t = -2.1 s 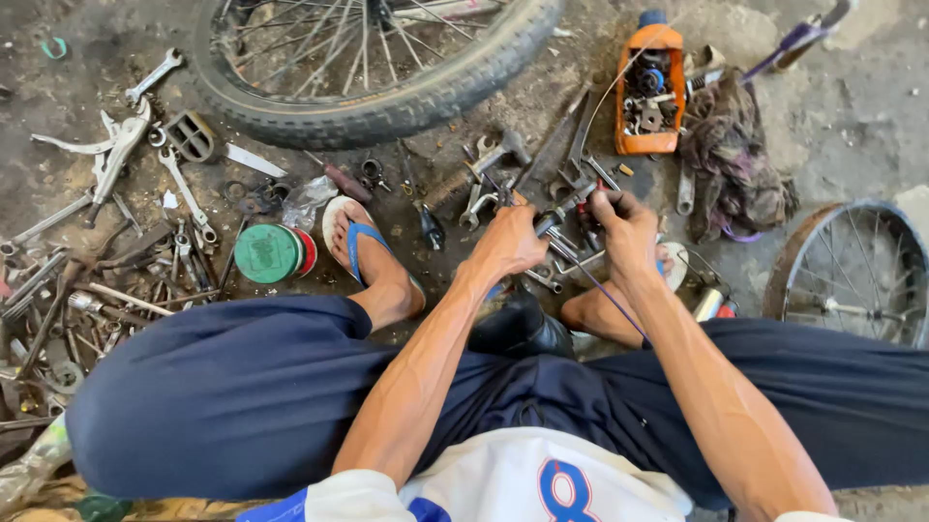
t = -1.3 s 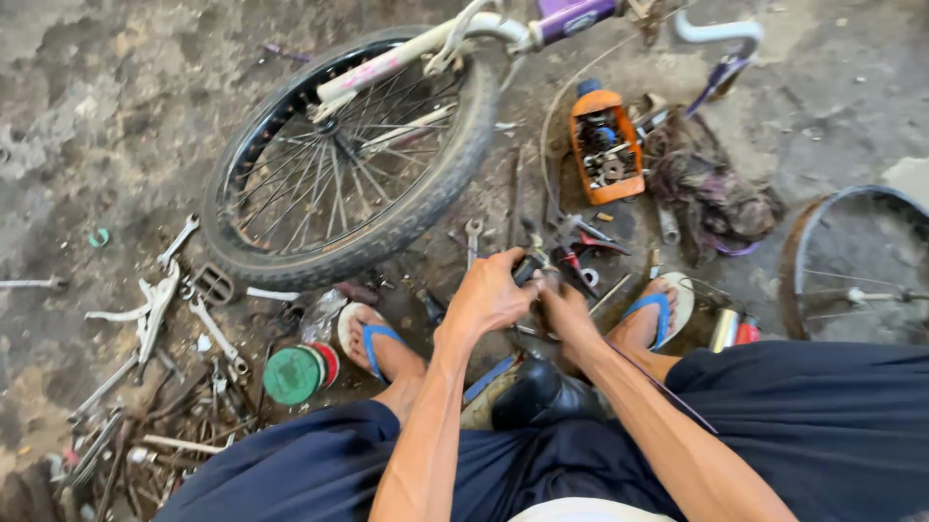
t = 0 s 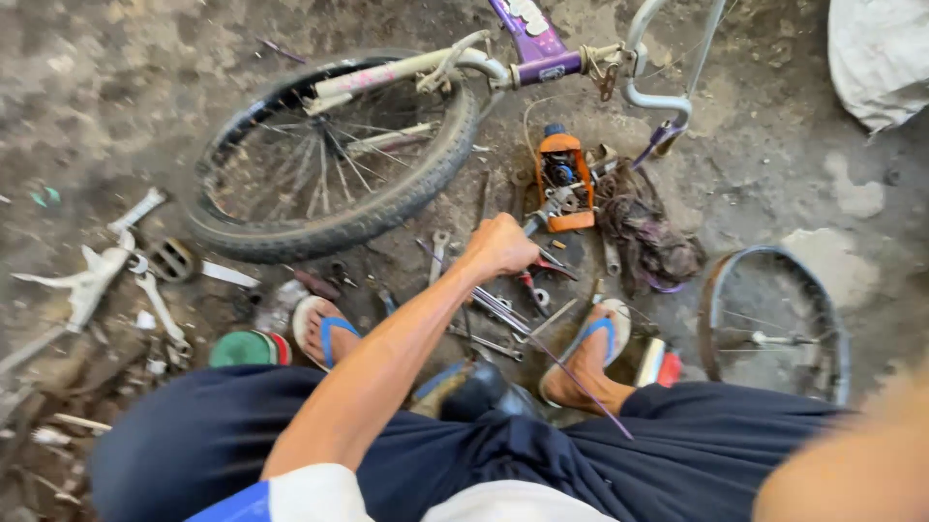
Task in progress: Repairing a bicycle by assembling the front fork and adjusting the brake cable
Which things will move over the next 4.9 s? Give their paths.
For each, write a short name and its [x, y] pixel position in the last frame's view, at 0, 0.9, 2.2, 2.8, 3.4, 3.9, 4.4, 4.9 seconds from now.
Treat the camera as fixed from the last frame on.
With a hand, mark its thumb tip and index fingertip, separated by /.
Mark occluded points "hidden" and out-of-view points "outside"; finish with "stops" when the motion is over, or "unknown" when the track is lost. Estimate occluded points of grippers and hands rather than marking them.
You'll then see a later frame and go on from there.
hammer: [591, 293] [509, 304] [543, 322] stops
green-handled cutting pliers: [536, 222] [437, 300] [429, 283] stops
purple cable housing: [549, 352] [468, 339] hidden hidden [704, 331] [690, 329] [677, 327] [704, 329]
purple bicycle with white fork: [380, 84] [380, 84] [415, 112] [417, 99] stops
thin steel brake cable: [528, 119] [528, 119] [543, 126] [627, 154] [684, 162] [686, 180] [672, 180] [694, 181]
left hand: [536, 262]/[520, 252] [450, 312]/[420, 308] [505, 309]/[509, 292] [526, 221]/[555, 182] [626, 236]/[630, 230] [615, 277]/[617, 266] [601, 279]/[603, 273] [597, 277]/[601, 271]

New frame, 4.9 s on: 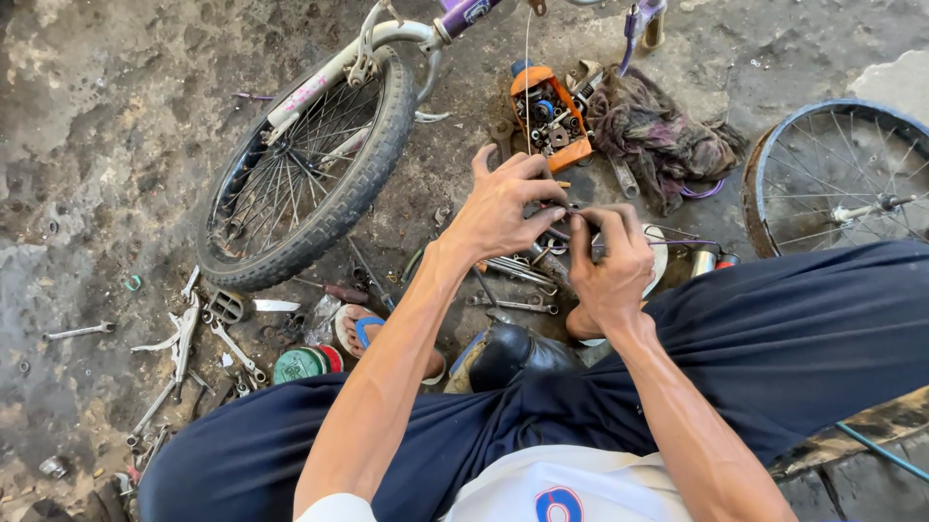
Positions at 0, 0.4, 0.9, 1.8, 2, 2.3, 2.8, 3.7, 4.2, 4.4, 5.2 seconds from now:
purple cable housing: [675, 242] [673, 239] [678, 237] [658, 249] [580, 275] [633, 236] [475, 270] [354, 255] [383, 298] [377, 325] [414, 332]
thin steel brake cable: [528, 94] [529, 94] [525, 98] [493, 110] hidden hidden hidden hidden hidden hidden hidden
left hand: [559, 213]/[562, 206] [561, 223]/[558, 219] [552, 222]/[549, 215] [487, 231]/[498, 226] [455, 239]/[468, 228] [509, 316]/[510, 307] [469, 288]/[475, 238] [237, 293]/[253, 282] [322, 313]/[321, 322] [334, 334]/[329, 348] [371, 325]/[362, 305]
right hand: [576, 217]/[577, 216] [576, 229]/[571, 231] [559, 236]/[571, 223] [589, 273]/[592, 255] [598, 266]/[601, 264] [659, 232]/[674, 221] [659, 251]/[640, 248] [546, 181]/[524, 158] [495, 211]/[485, 217] [465, 246]/[463, 250] [450, 319]/[440, 318]

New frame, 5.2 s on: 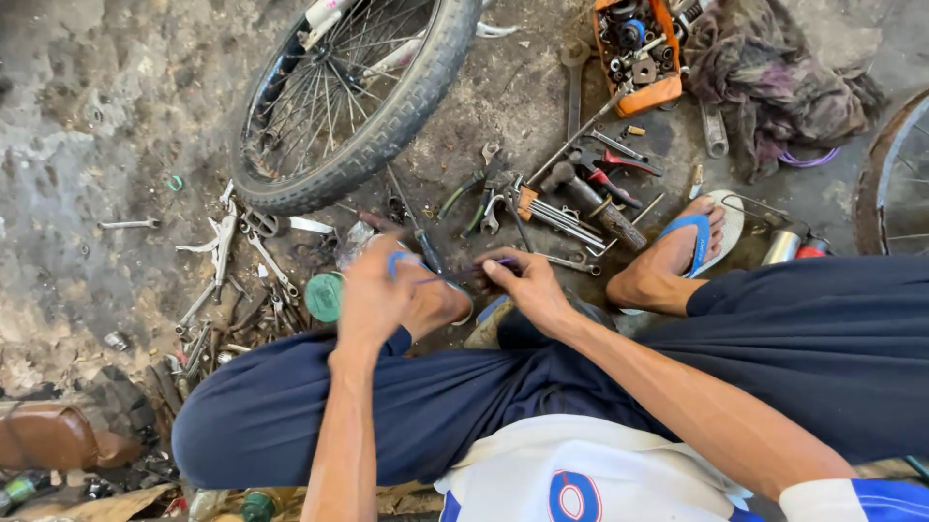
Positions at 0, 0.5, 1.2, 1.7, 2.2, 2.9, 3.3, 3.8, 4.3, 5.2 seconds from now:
green-handled cutting pliers: [472, 196] [472, 196] [489, 195] [654, 190] [564, 223] [598, 225] [547, 247] [535, 234] [543, 234] [553, 239]
purple cable housing: [450, 276] [452, 268] [381, 283] [391, 282] [401, 266] [407, 263] [409, 263] [412, 270] [423, 277] [419, 296]
left hand: [405, 261]/[397, 237] [468, 272]/[474, 277] [458, 249]/[470, 240] [470, 226]/[478, 208] [483, 202]/[490, 189] [488, 200]/[495, 192] [490, 197]/[494, 198] [499, 213]/[503, 219] [518, 233]/[512, 243] [521, 236]/[519, 251]
right hand: [488, 264]/[477, 261] [503, 275]/[496, 258] [521, 204]/[522, 184] [691, 141]/[644, 146] [608, 202]/[579, 183] [647, 188]/[549, 195] [527, 273]/[523, 234] [538, 279]/[526, 220] [537, 264]/[533, 237] [560, 252]/[548, 217]

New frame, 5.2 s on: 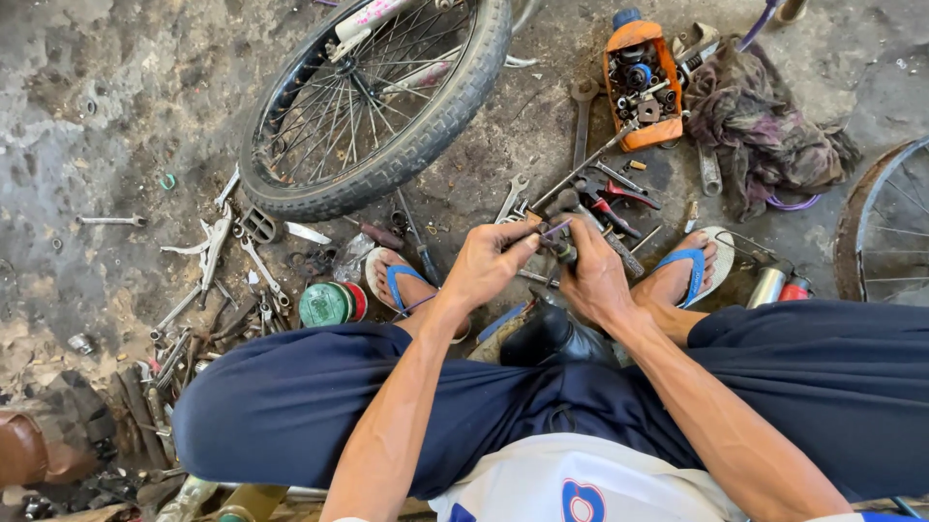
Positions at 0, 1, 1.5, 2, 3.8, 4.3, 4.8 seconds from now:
green-handled cutting pliers: [560, 246] [549, 247] [549, 262] [561, 265] [588, 275] stops
purple cable housing: [431, 297] [436, 288] [409, 280] [426, 295] [540, 262] [574, 255] [574, 255]
oil bottle with green cap: [250, 503] [250, 503] [250, 503] [250, 503] hidden hidden [431, 244]
left hand: [536, 240]/[533, 254] [532, 234]/[533, 235] [526, 244]/[525, 251] [534, 252]/[529, 258] unknown
right hand: [568, 259]/[559, 223] [542, 275]/[556, 259] [544, 296]/[562, 310] [566, 289]/[576, 272] [646, 226]/[655, 228] [578, 207]/[577, 203] [468, 304]/[461, 10]

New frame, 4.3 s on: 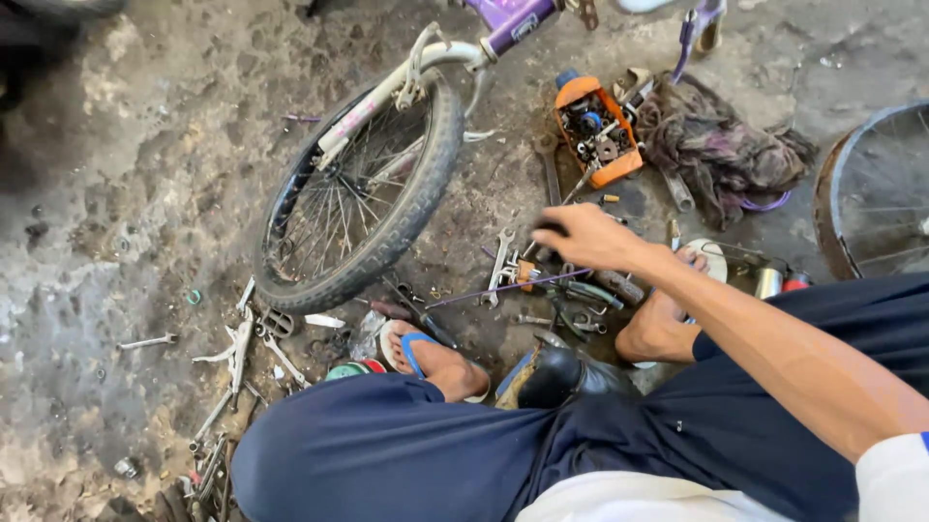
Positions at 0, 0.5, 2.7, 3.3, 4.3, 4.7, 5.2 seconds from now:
thin steel brake cable: hidden hidden [650, 7] outside [618, 53] [579, 84] [538, 128]
oil bottle with green cap: hidden [223, 245] outside [824, 19] [715, 230] [627, 279] [553, 302]
right hand: [537, 240]/[539, 237] [413, 329]/[312, 108] outside [768, 56]/outside [673, 257]/[675, 160] [603, 306]/[592, 223] [541, 331]/[523, 251]

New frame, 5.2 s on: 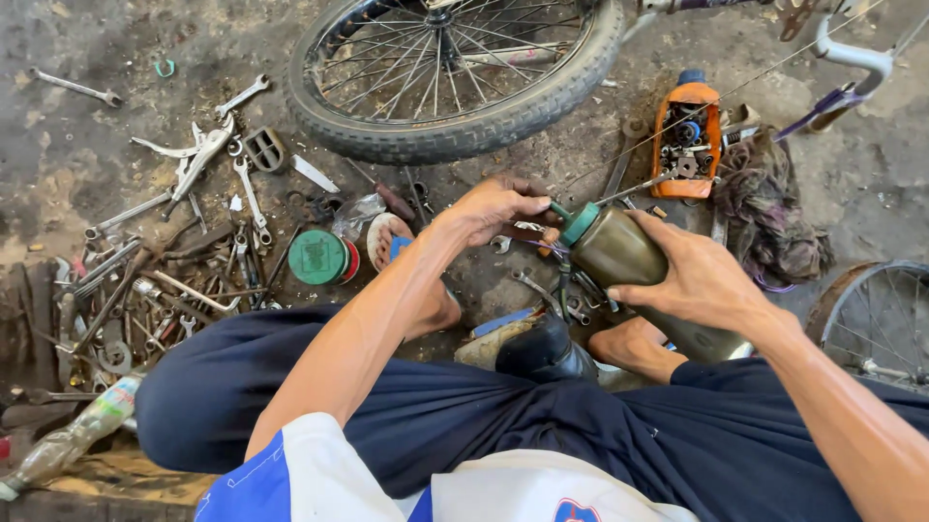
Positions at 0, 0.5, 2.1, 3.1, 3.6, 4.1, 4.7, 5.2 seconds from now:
purple cable housing: [531, 242] [531, 242] [531, 242] [528, 272] [480, 249] [415, 208] [501, 183] [573, 212]
thin steel brake cable: [718, 99] hidden [683, 179] [765, 140] [821, 151] [914, 143] [913, 161] [905, 165]
oil bottle with green cap: [646, 276] [858, 209] hidden hidden hidden hidden hidden hidden
left hand: [548, 204]/[551, 200] [520, 184]/[523, 187] [601, 220]/[603, 216] [439, 239]/[436, 249] [401, 228]/[394, 216] [593, 272]/[675, 234] [580, 229]/[633, 207] [573, 229]/[624, 204]
right hand: [621, 298]/[631, 214] [822, 257]/[899, 172] [834, 280]/[825, 249] [643, 202]/[640, 188] [672, 203]/[669, 190] [758, 214]/[764, 193] [724, 245]/[721, 224] [703, 240]/[705, 221]

